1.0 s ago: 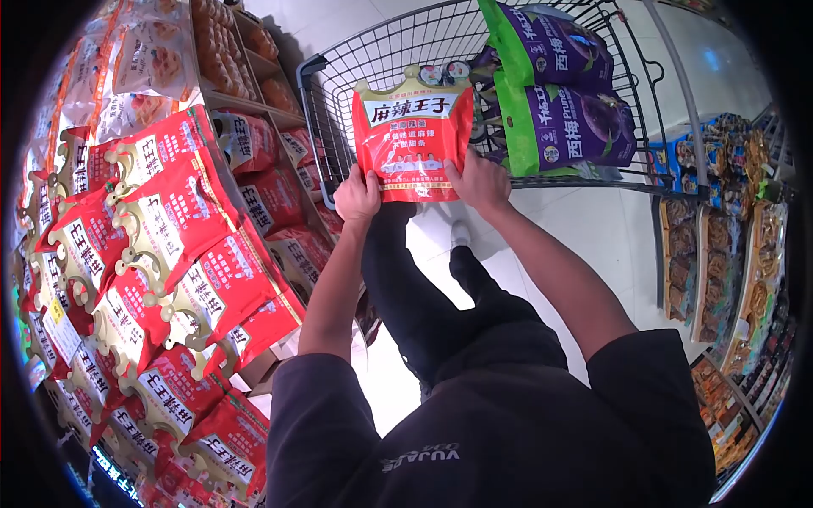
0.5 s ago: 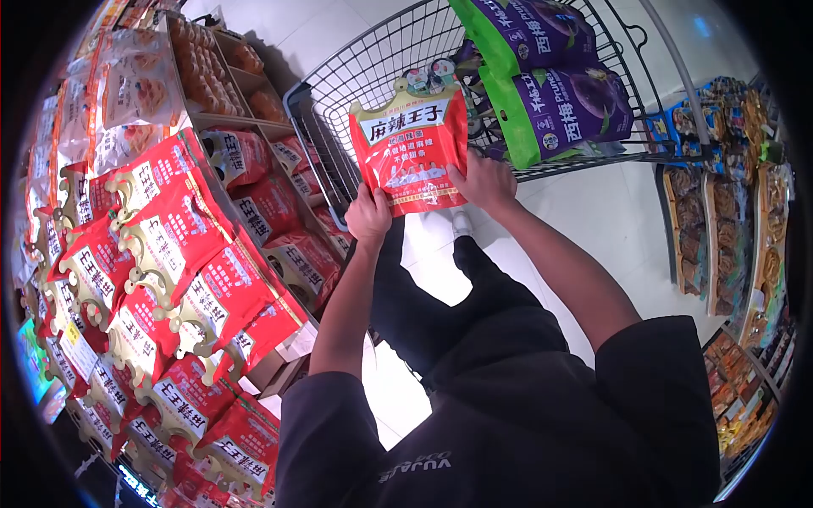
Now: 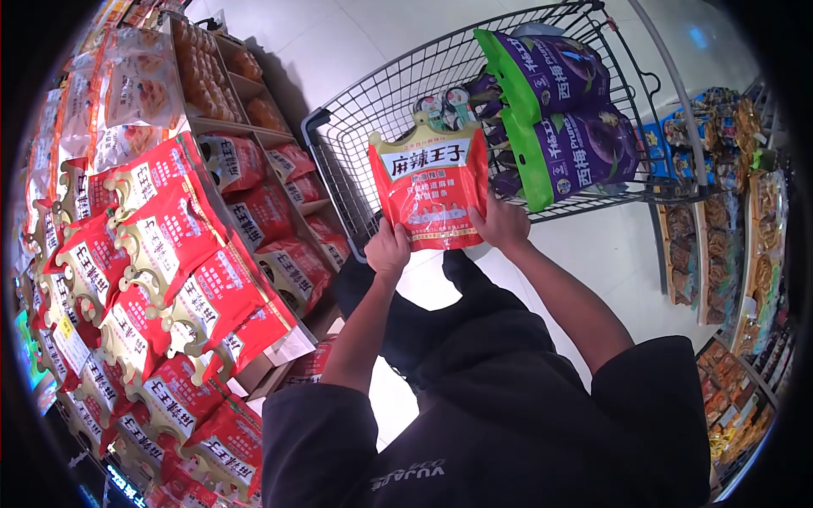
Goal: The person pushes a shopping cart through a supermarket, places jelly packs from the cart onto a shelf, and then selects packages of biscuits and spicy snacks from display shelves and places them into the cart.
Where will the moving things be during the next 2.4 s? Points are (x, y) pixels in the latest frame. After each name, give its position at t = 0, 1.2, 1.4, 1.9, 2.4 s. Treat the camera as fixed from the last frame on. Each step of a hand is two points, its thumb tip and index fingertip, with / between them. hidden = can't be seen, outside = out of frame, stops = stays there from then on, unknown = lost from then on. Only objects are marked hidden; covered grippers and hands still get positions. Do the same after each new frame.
red spicy snack bag with gold crown top: (431, 185) (488, 234) stops
left hand: (398, 224)/(390, 227) (456, 263)/(445, 264) stops
right hand: (472, 209)/(490, 196) (523, 257)/(536, 246) stops

